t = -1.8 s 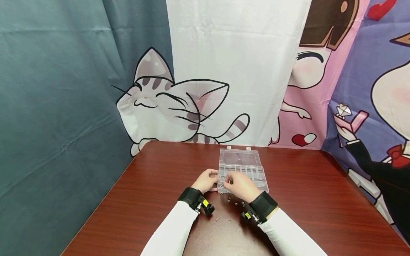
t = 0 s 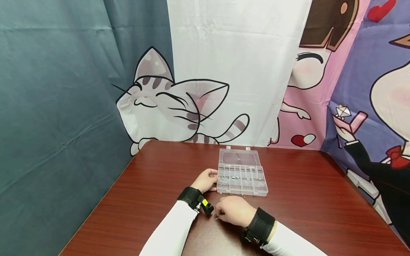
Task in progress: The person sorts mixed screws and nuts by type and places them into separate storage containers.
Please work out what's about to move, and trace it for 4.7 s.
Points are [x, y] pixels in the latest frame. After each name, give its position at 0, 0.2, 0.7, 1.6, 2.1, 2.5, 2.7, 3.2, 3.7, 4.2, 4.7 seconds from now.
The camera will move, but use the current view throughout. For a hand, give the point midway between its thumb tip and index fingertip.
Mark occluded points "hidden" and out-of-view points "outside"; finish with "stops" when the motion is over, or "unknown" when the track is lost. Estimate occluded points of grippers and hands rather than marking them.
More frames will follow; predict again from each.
long silver screw: [217, 218] [217, 218] [221, 206] [224, 182] hidden hidden hidden hidden hidden hidden hidden
small silver nut: [229, 220] [229, 220] [229, 220] [229, 220] [229, 220] [229, 220] [229, 220] [229, 220] [228, 220] [229, 220] [232, 206]
right hand: [216, 218] [216, 217] [221, 207] [223, 183] [220, 184] [221, 188] [225, 190] [226, 218] [225, 222] [227, 220] [229, 206]

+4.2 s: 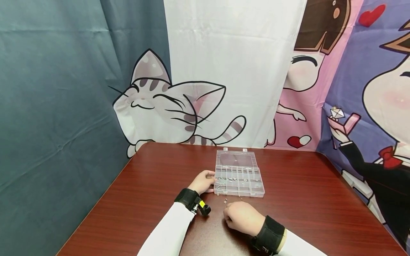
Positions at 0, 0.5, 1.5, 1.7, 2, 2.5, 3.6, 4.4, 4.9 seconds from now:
small silver nut: [226, 221] [229, 207] [231, 182] [230, 182] hidden hidden hidden hidden hidden
small silver nut: hidden hidden [240, 204] [240, 204] [240, 204] [240, 204] [239, 203] [239, 204] [237, 191]
right hand: [225, 221] [226, 207] [228, 183] [227, 184] [226, 185] [230, 186] [239, 203] [239, 202] [234, 192]

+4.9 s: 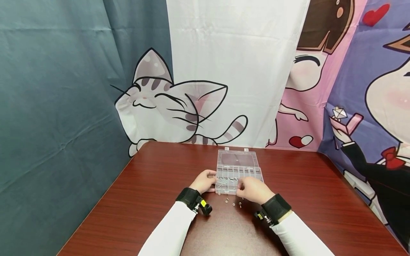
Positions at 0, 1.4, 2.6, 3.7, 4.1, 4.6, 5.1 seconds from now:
small silver nut: [238, 191] [235, 182] hidden hidden hidden hidden hidden
small silver nut: [241, 207] [241, 207] [240, 206] [240, 206] [241, 193] [234, 183] [234, 182]
right hand: [235, 192] [233, 185] [237, 205] [239, 204] [238, 193] [232, 184] [231, 185]

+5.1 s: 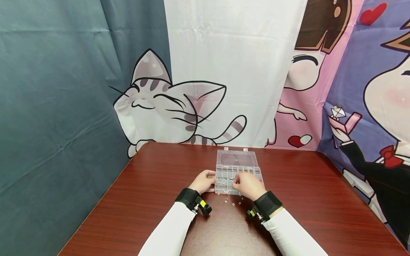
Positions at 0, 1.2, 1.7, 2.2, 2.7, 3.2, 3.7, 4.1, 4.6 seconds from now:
small silver nut: [242, 198] [242, 198] [241, 198] [242, 198] [241, 198] [243, 198] [243, 199] [240, 188] [233, 181]
right hand: [230, 185] [239, 195] [238, 199] [239, 200] [240, 201] [241, 200] [242, 200] [238, 187] [231, 180]

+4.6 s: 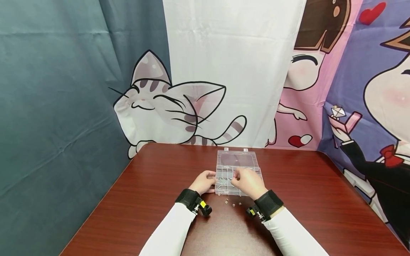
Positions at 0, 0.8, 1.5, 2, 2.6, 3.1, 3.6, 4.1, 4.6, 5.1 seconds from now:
small silver nut: hidden [240, 196] [240, 196] [240, 195] [241, 196] [240, 195] [236, 185] [235, 182] [234, 182] hidden
right hand: [231, 181] [229, 183] [238, 193] [237, 196] [238, 199] [238, 197] [232, 185] [230, 183] [230, 185] [226, 187]

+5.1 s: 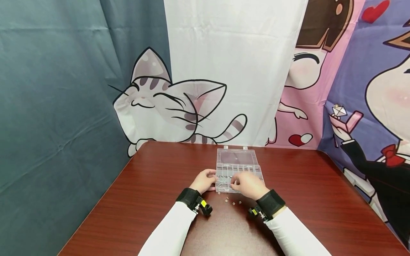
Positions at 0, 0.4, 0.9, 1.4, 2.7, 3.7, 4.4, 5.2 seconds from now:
small silver nut: [227, 198] [227, 198] [227, 197] [227, 197] [237, 182] hidden hidden hidden
right hand: [226, 186] [222, 197] [223, 199] [224, 199] [233, 183] [237, 202] [237, 205] [241, 204]

